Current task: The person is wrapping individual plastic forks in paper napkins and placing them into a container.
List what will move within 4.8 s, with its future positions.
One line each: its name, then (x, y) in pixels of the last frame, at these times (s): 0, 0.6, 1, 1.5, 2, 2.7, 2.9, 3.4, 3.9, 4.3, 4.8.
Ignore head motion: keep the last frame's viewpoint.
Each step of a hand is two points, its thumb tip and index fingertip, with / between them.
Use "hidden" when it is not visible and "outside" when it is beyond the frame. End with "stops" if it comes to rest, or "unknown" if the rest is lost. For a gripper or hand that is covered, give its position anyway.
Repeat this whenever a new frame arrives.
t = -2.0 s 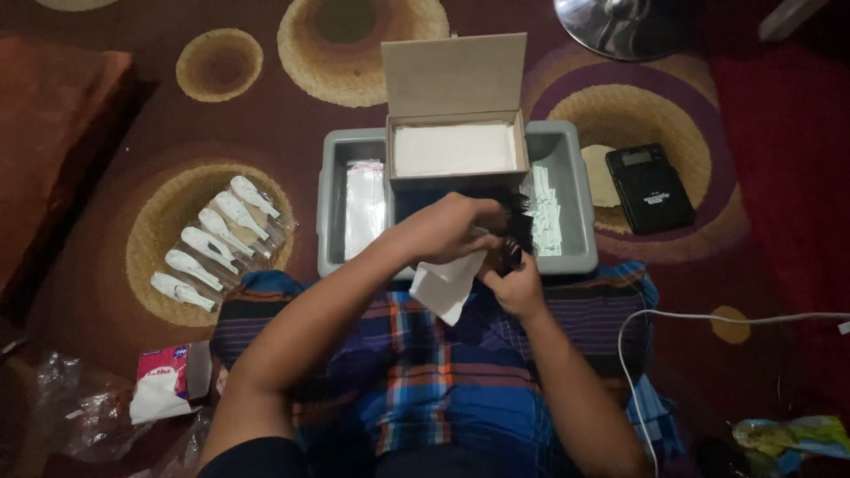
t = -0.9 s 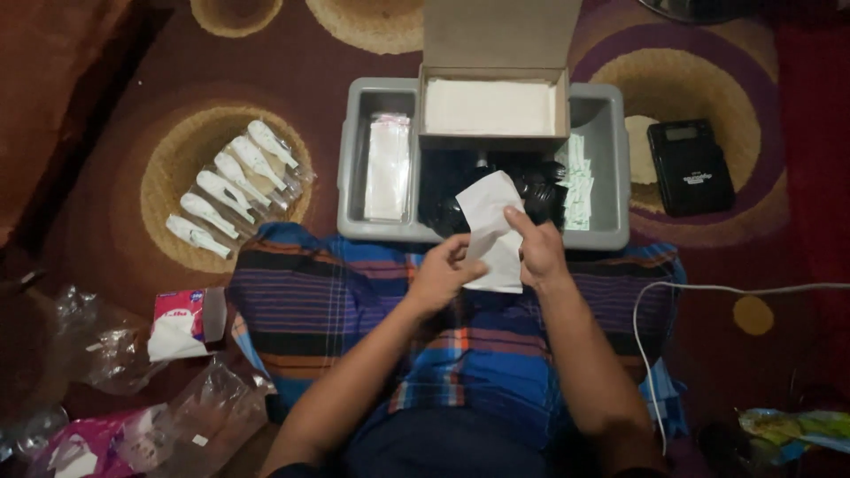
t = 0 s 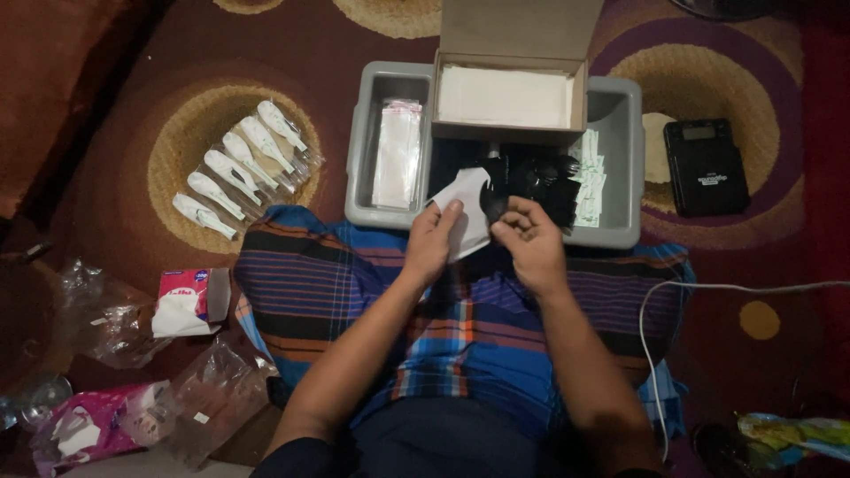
white paper napkin: (465, 212) (463, 207) (484, 239) (500, 237) (501, 232) (497, 231) (496, 227) (483, 219) stops
black plastic fork: (495, 206) (483, 211) (492, 227) (501, 244) (501, 232) (493, 227) (482, 238) (476, 231) (478, 231) (481, 230) (489, 227)
left hand: (455, 205)/(462, 213) (492, 237)/(478, 220) (493, 260)/(482, 238) (490, 276)/(489, 246) (491, 257)/(487, 241) (485, 250)/(482, 232) (481, 247)/(479, 229) (477, 239)/(471, 224) (484, 239)/(472, 230) (488, 240)/(474, 227) (478, 241)/(472, 226)
right hand: (497, 227)/(507, 200) (482, 228)/(494, 214) (538, 199)/(501, 205) (534, 207)/(511, 205) (533, 202)/(512, 194) (523, 210)/(515, 191) (512, 217)/(505, 200) (509, 240)/(493, 222) (504, 229)/(490, 212) (501, 228)/(487, 214) (505, 221)/(493, 207)

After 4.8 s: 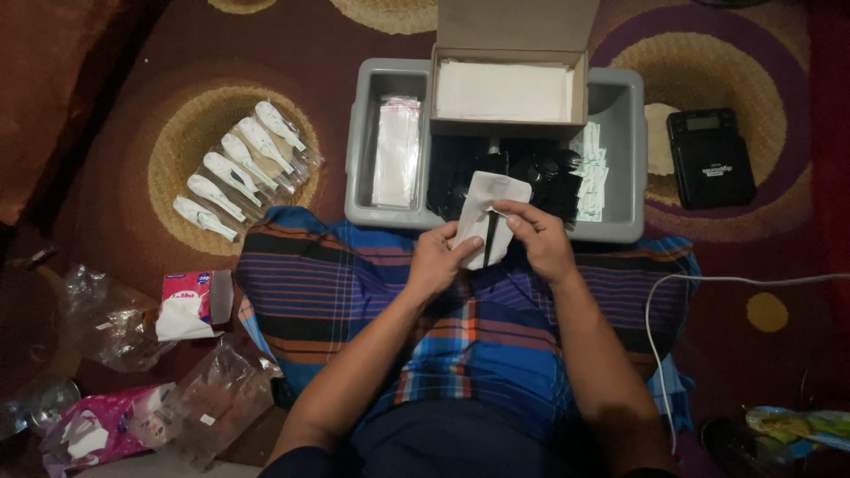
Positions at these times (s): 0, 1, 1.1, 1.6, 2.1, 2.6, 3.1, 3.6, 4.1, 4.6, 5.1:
white paper napkin: (490, 216) (490, 212) (491, 212) (493, 214) (500, 209) (500, 207) (496, 207) (496, 207) (504, 204) (506, 207) (499, 214)
left hand: (481, 240)/(474, 225) (494, 250)/(476, 249) (493, 250)/(475, 250) (492, 245)/(479, 252) (477, 238)/(484, 243) (473, 243)/(482, 244) (451, 216)/(448, 218) (483, 203)/(474, 187) (487, 226)/(495, 204) (490, 233)/(500, 210) (476, 213)/(466, 198)
right hand: (507, 219)/(496, 205) (506, 218)/(496, 205) (506, 217)/(497, 205) (509, 215)/(499, 204) (525, 204)/(508, 190) (524, 202)/(508, 186) (508, 217)/(505, 197) (486, 232)/(489, 208) (487, 233)/(488, 214) (485, 231)/(487, 194) (486, 236)/(488, 197)

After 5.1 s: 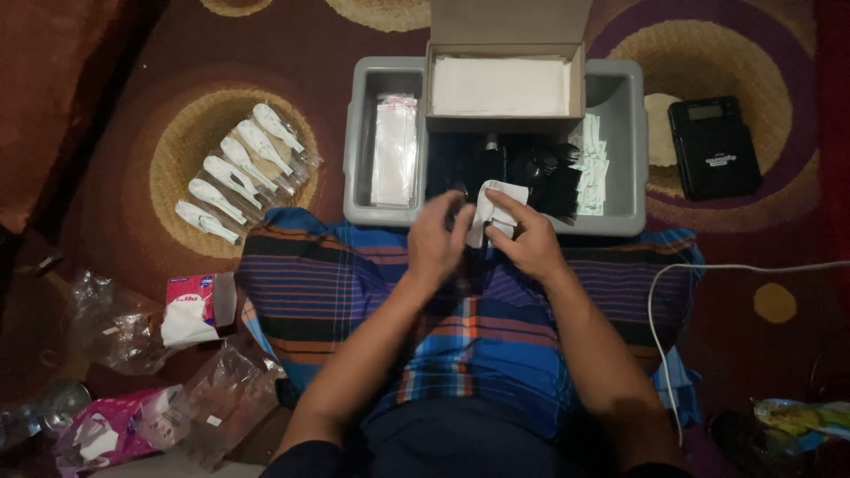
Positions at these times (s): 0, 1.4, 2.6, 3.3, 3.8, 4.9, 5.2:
white paper napkin: (497, 210) (483, 201) (483, 211) (482, 213) (487, 217) (519, 202) (521, 203)
black plastic fork: (486, 235) (476, 217) (483, 232) (481, 234) (476, 231) (508, 214) (515, 210)
left hand: (472, 210)/(463, 195) (464, 189)/(460, 180) (483, 205)/(477, 195) (481, 201)/(472, 193) (477, 197)/(475, 190) (482, 230)/(482, 221) (490, 239)/(485, 231)
right hand: (484, 233)/(485, 193) (499, 227)/(501, 201) (489, 217)/(485, 196) (484, 225)/(481, 206) (526, 201)/(523, 184) (533, 189)/(536, 185) (536, 188)/(540, 185)

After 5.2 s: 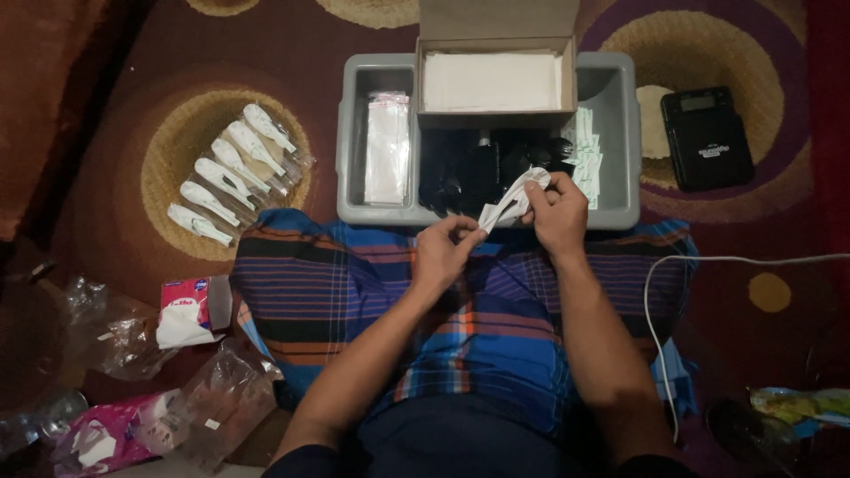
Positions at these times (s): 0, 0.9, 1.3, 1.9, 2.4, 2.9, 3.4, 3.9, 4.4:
black plastic fork: (509, 207) (507, 211) (518, 204) (521, 204) (525, 202) stops
left hand: (484, 236)/(478, 229) (488, 237)/(487, 207) (482, 230)/(485, 216) (485, 219)/(484, 223) (489, 224)/(486, 214) (504, 236)/(495, 222) (497, 218)/(488, 219) (490, 219)/(485, 221) (484, 225)/(496, 213)
right hand: (529, 184)/(532, 181) (537, 184)/(532, 177) (546, 179)/(542, 172) stops

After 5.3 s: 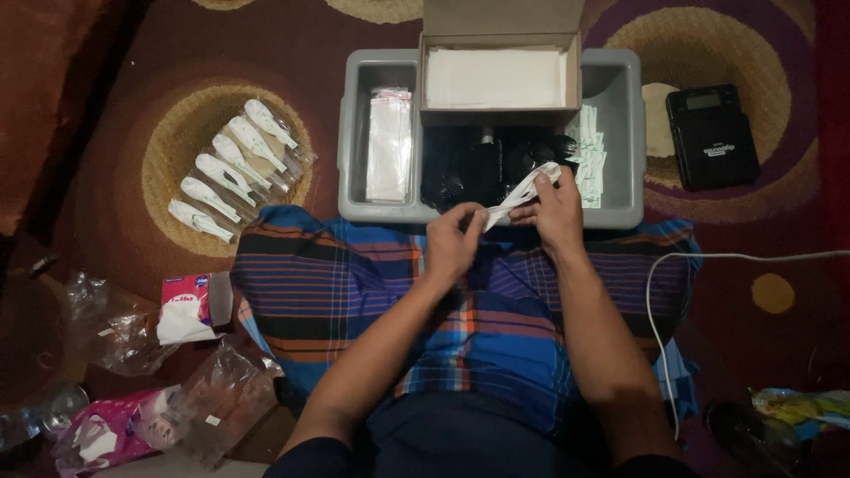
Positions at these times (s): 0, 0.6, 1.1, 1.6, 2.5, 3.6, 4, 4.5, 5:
white paper napkin: (522, 194) (522, 197) (524, 195) (512, 205) (317, 115) (378, 135) (424, 173) (429, 147) (388, 129)
black plastic fork: (522, 195) (522, 197) (524, 195) (512, 206) (319, 122) (378, 141) (420, 181) (425, 155) (387, 137)
clear plastic sleeve: hidden hidden hidden hidden (411, 144) (416, 189) (460, 198) (431, 190) (414, 202)
left hand: (484, 213)/(485, 211) (483, 229)/(490, 222) (496, 233)/(490, 228) (481, 247)/(480, 241) (327, 178)/(330, 174) (365, 182)/(367, 178) (401, 211)/(404, 206) (408, 202)/(411, 196) (383, 188)/(385, 182)
right hand: (545, 176)/(544, 168) (546, 176)/(544, 169) (545, 176)/(542, 170) (529, 188)/(527, 181) (414, 142)/(416, 129) (426, 171)/(428, 162) (457, 179)/(464, 140) (455, 182)/(462, 155) (431, 226)/(442, 216)

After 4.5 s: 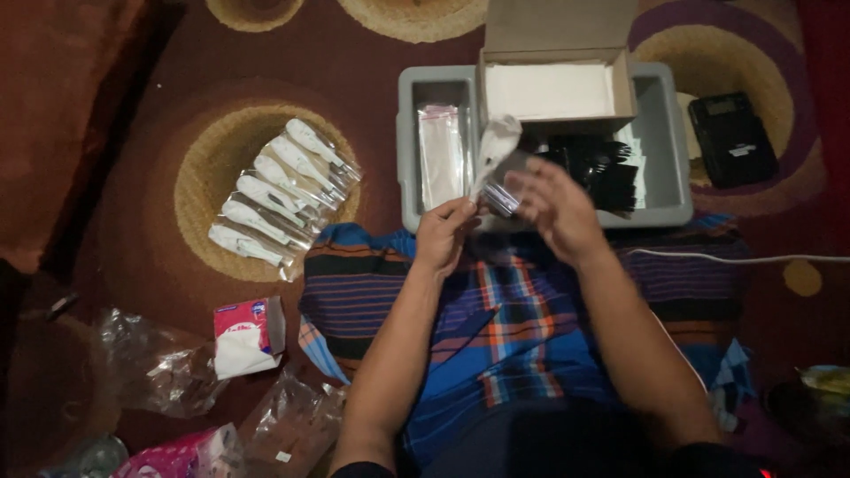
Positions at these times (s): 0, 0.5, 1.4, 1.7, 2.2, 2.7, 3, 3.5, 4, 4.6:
white paper napkin: (493, 151) (451, 136) (493, 157) (522, 184) (530, 189) (529, 183) (524, 181) (522, 177) (524, 174) (533, 175)
black plastic fork: (489, 159) (450, 144) (487, 165) (518, 190) (526, 194) (524, 189) (521, 186) (517, 183) (519, 182) (528, 180)
clear plastic sleeve: (505, 193) (469, 208) (544, 172) (590, 144) (589, 146) (576, 149) (559, 153) (544, 161) (537, 161) (538, 172)
left hand: (473, 206)/(474, 201) (447, 194)/(447, 189) (470, 210)/(466, 202) (482, 223)/(477, 216) (488, 223)/(481, 215) (490, 224)/(483, 215) (490, 223)/(482, 216) (482, 222)/(478, 218) (483, 219)/(479, 219) (493, 226)/(482, 211)
right hand: (536, 182)/(532, 158) (493, 229)/(495, 220) (552, 169)/(559, 164) (598, 139)/(604, 142) (591, 140)/(598, 144) (570, 153)/(578, 149) (559, 157)/(564, 150) (523, 182)/(531, 174) (509, 208)/(514, 190) (510, 190)/(519, 189)

